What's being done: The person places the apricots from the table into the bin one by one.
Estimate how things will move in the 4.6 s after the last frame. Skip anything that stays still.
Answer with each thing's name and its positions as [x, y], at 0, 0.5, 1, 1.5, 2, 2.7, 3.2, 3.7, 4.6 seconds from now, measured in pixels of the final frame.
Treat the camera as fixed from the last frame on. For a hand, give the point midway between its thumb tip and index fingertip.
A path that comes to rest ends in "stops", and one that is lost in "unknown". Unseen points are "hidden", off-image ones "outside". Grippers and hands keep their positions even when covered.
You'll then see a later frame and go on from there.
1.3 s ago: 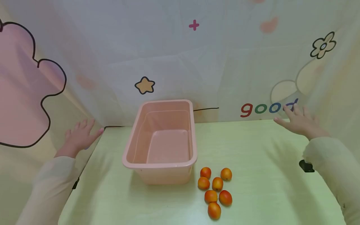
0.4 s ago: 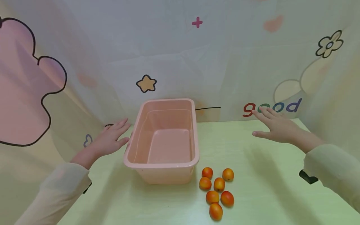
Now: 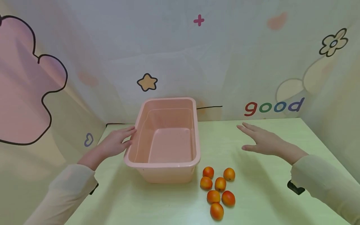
orange apricot: [229, 174] [229, 174] [229, 174] [229, 173] [229, 161] [219, 140] [203, 132] [180, 132] [166, 144]
right hand: [237, 136] [229, 151] [225, 165] [226, 170] [226, 159] [217, 140] [201, 133] [181, 131] [167, 143]

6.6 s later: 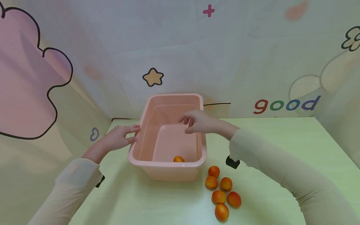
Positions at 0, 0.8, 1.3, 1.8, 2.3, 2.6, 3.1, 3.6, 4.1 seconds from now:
red-orange apricot: [214, 172] [214, 172] [214, 172] [215, 171] [221, 173] [223, 173] [224, 159] [222, 141] [211, 126]
right hand: [183, 127] [211, 147] [211, 166] [213, 170] [219, 170] [221, 169] [222, 157] [220, 140] [209, 126]

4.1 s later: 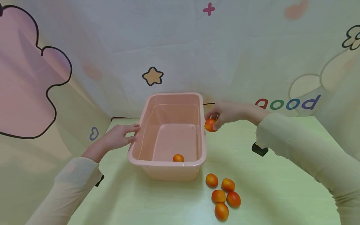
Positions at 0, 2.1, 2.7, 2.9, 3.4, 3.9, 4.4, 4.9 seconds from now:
red-orange apricot: [211, 125] [167, 137] [168, 143] [171, 151] stops
right hand: [209, 126] [166, 135] [169, 138] [166, 136] [168, 125] [188, 117] [211, 125] [215, 144]

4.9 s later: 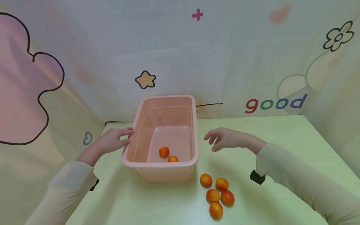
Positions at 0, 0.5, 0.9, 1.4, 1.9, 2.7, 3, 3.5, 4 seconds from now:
orange apricot: [206, 181] [206, 181] [206, 181] [206, 181] [206, 177] [211, 158] [210, 148] [203, 132] [186, 123]
right hand: [207, 144] [206, 162] [203, 169] [203, 175] [204, 173] [208, 156] [208, 147] [200, 132] [185, 124]

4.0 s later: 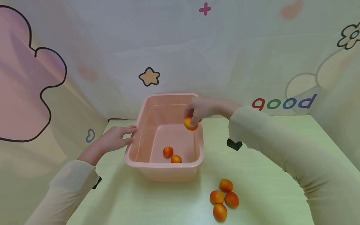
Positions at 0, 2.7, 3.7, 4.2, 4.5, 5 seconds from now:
orange apricot: [191, 123] [173, 140] [167, 144] [164, 146] stops
right hand: [190, 124] [172, 136] unknown

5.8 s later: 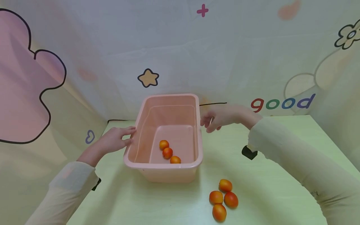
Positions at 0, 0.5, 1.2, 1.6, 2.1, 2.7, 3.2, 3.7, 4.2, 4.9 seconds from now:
orange apricot: [226, 186] [226, 186] [226, 186] [225, 185] [225, 182] [224, 168] [221, 149] [212, 133] [194, 123] [173, 118]
right hand: [204, 129] [215, 149] [221, 172] [221, 179] [222, 177] [221, 165] [218, 148] [209, 132] [192, 123] [172, 119]

